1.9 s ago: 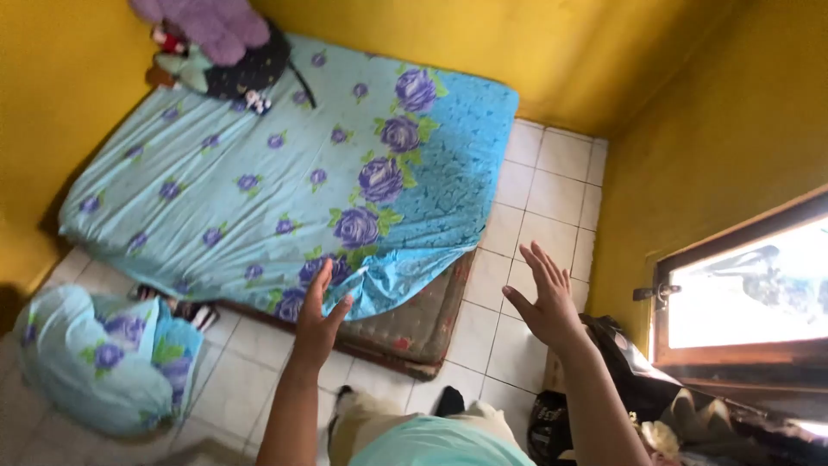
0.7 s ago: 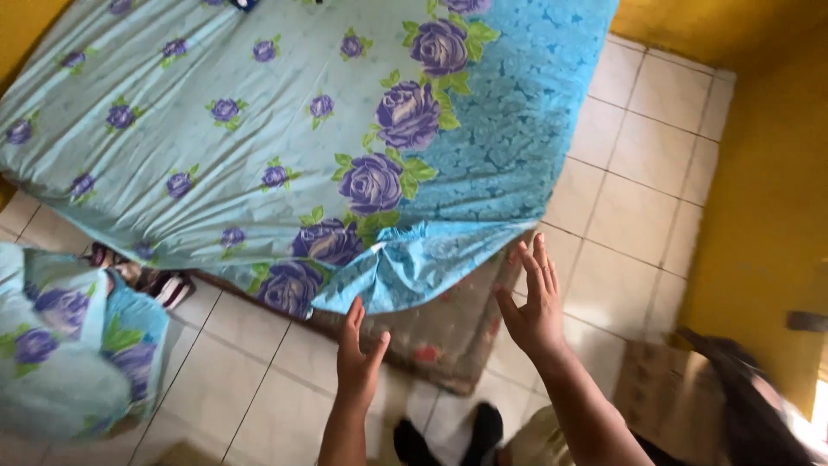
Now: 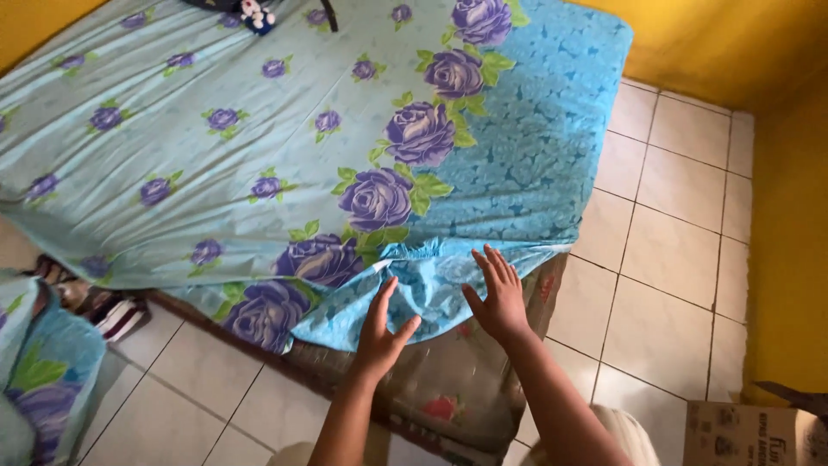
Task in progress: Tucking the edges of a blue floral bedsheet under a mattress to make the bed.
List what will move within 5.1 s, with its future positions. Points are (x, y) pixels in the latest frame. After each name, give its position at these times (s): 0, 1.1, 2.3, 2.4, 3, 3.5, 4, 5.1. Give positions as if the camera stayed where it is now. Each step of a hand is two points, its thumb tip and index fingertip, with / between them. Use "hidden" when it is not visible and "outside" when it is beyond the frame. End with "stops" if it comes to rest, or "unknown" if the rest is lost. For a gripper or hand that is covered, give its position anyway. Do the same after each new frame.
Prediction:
blue floral bedsheet: (327, 140) (327, 140) (340, 142) (340, 141) (343, 141) (346, 149) (345, 151) (349, 174)
left hand: (419, 321)/(397, 279) (425, 291)/(403, 265) (425, 282)/(404, 260) (426, 282)/(404, 261) (426, 280)/(406, 258) (427, 251)/(409, 235) (436, 277)/(421, 267) (461, 373)/(454, 363)
right hand: (464, 287)/(473, 253) (454, 314)/(464, 250) (450, 260)/(463, 235) (451, 259)/(462, 238) (452, 259)/(461, 235) (451, 260)/(460, 235) (455, 271)/(462, 255) (483, 351)/(484, 346)

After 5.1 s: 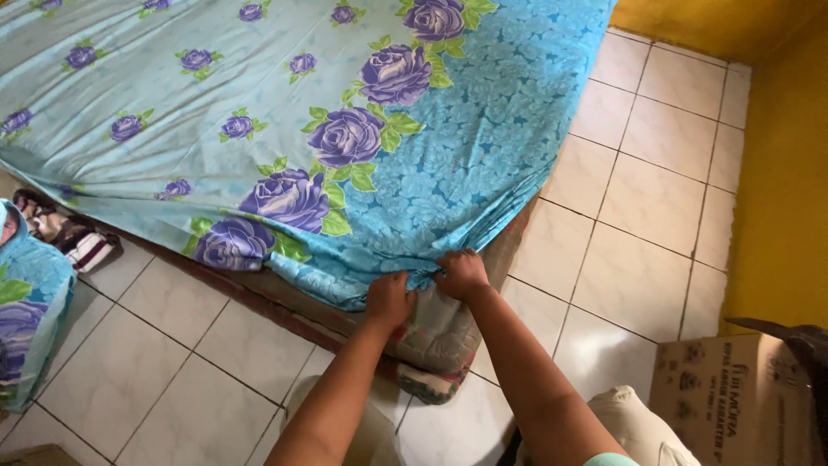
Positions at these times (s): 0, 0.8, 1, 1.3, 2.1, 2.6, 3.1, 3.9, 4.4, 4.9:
blue floral bedsheet: (317, 110) (332, 129) (341, 131) (353, 131) (384, 133) (388, 128) (395, 153) (394, 166) (373, 193) (363, 194)
left hand: (413, 292)/(406, 282) (461, 326)/(444, 328) (464, 324)/(446, 341) (484, 336)/(471, 325) (514, 333)/(502, 312) (519, 324)/(505, 313) (537, 348)/(514, 340) (505, 368)/(485, 356) (489, 392)/(469, 381) (479, 410)/(463, 384)
right hand: (438, 273)/(440, 269) (497, 327)/(488, 298) (501, 324)/(494, 300) (502, 315)/(497, 298) (513, 308)/(518, 300) (517, 303)/(515, 298) (526, 323)/(526, 316) (518, 345)/(500, 331) (519, 354)/(499, 341) (521, 366)/(495, 346)

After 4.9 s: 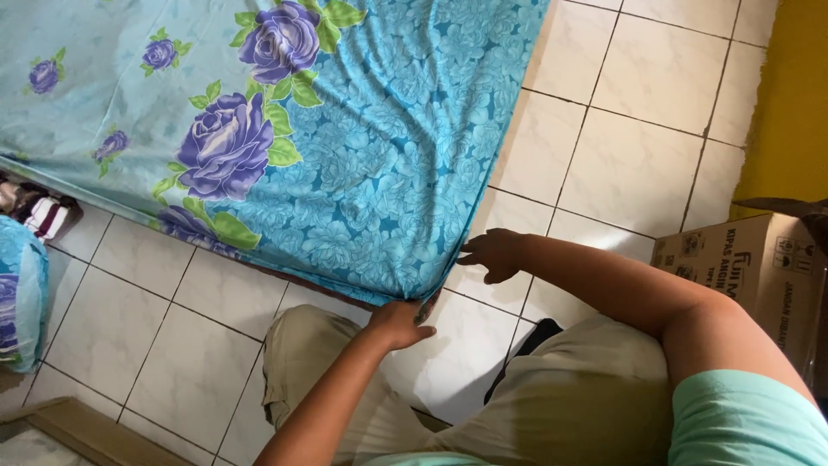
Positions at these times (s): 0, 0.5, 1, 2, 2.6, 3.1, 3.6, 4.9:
blue floral bedsheet: (265, 104) (266, 97) (266, 97) (255, 107) (249, 115) (255, 114) (266, 106) (265, 109)
left hand: (433, 329)/(422, 305) (446, 296)/(440, 280) (443, 304)/(433, 297) (431, 324)/(422, 294) (422, 319)/(418, 295) (441, 336)/(429, 287) (446, 318)/(432, 288) (407, 329)/(415, 308)
right hand: (486, 280)/(460, 262) (481, 265)/(460, 248) (481, 259)/(465, 243) (449, 255)/(452, 246) (450, 244)/(451, 243) (452, 235)/(443, 239) (448, 230)/(439, 242) (433, 279)/(433, 269)

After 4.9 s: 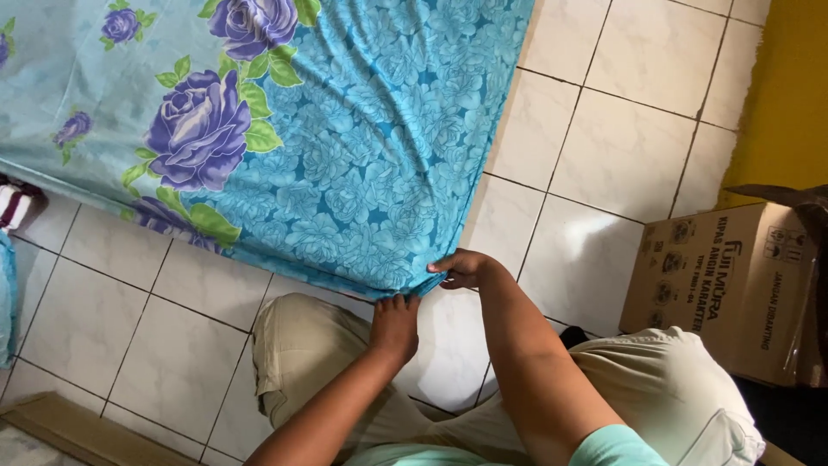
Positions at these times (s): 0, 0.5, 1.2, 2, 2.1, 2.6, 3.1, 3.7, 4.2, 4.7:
blue floral bedsheet: (248, 93) (252, 107) (254, 114) (264, 122) (264, 121) (261, 108) (261, 105) (267, 90) (268, 81) (264, 75)
left hand: (406, 323)/(413, 301) (413, 348)/(408, 319) (429, 353)/(412, 318) (463, 325)/(448, 289) (462, 317)/(445, 281) (459, 303)/(449, 279) (470, 299)/(452, 263) (472, 265)/(454, 231) (472, 261)/(451, 233) (470, 249)/(450, 226)
right hand: (431, 270)/(430, 259) (430, 283)/(442, 274) (440, 256)/(443, 248) (453, 244)/(449, 251) (456, 244)/(451, 252) (458, 241)/(453, 247) (460, 222)/(455, 228) (465, 198)/(463, 210) (460, 192)/(459, 203) (477, 172)/(473, 182)

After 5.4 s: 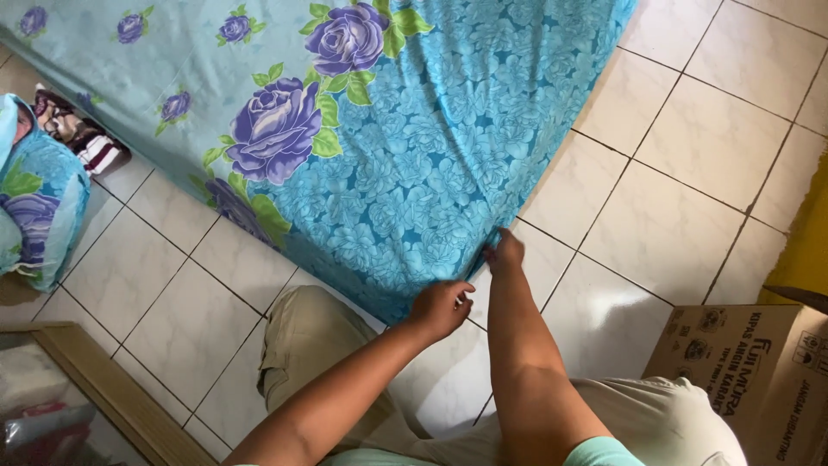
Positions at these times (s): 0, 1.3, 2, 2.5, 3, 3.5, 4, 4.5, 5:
blue floral bedsheet: (323, 101) (317, 101) (317, 101) (315, 97) (311, 95) (311, 95) (311, 95) (314, 99) (305, 93)
left hand: (469, 303)/(472, 292) (429, 279)/(425, 285) (426, 281)/(423, 289) (432, 283)/(419, 280) (384, 260)/(368, 263) (243, 259)/(244, 264) (248, 248)/(246, 248) (264, 256)/(268, 258) (264, 254)/(268, 257)
right hand: (498, 225)/(502, 234) (475, 205)/(474, 214) (474, 207)/(475, 217) (492, 191)/(485, 212) (435, 157)/(439, 162) (310, 186)/(315, 187) (259, 196)/(268, 196) (260, 202)/(265, 202) (244, 215)/(247, 203)

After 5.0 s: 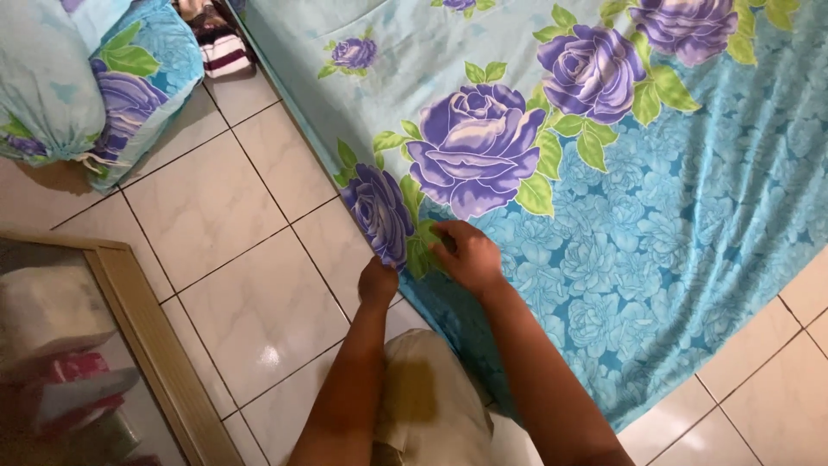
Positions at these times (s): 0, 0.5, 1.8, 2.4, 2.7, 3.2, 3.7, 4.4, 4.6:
blue floral bedsheet: (543, 119) (560, 121) (722, 119) (732, 111) (751, 117) (734, 124) stops
left hand: (391, 264)/(387, 264) (450, 251)/(425, 219) (758, 360)/(765, 320) (760, 361)/(772, 310) (751, 371)/(776, 318) (745, 365)/(764, 320) (759, 366)/(764, 323) (751, 358)/(762, 323) (749, 358)/(761, 322)
right hand: (435, 243)/(438, 228) (542, 263)/(545, 230) (791, 310)/(770, 322) (779, 313)/(776, 319) (747, 351)/(749, 357) (796, 315)/(821, 287) (748, 335)/(764, 289) (760, 343)/(777, 292) (763, 345)/(780, 295)

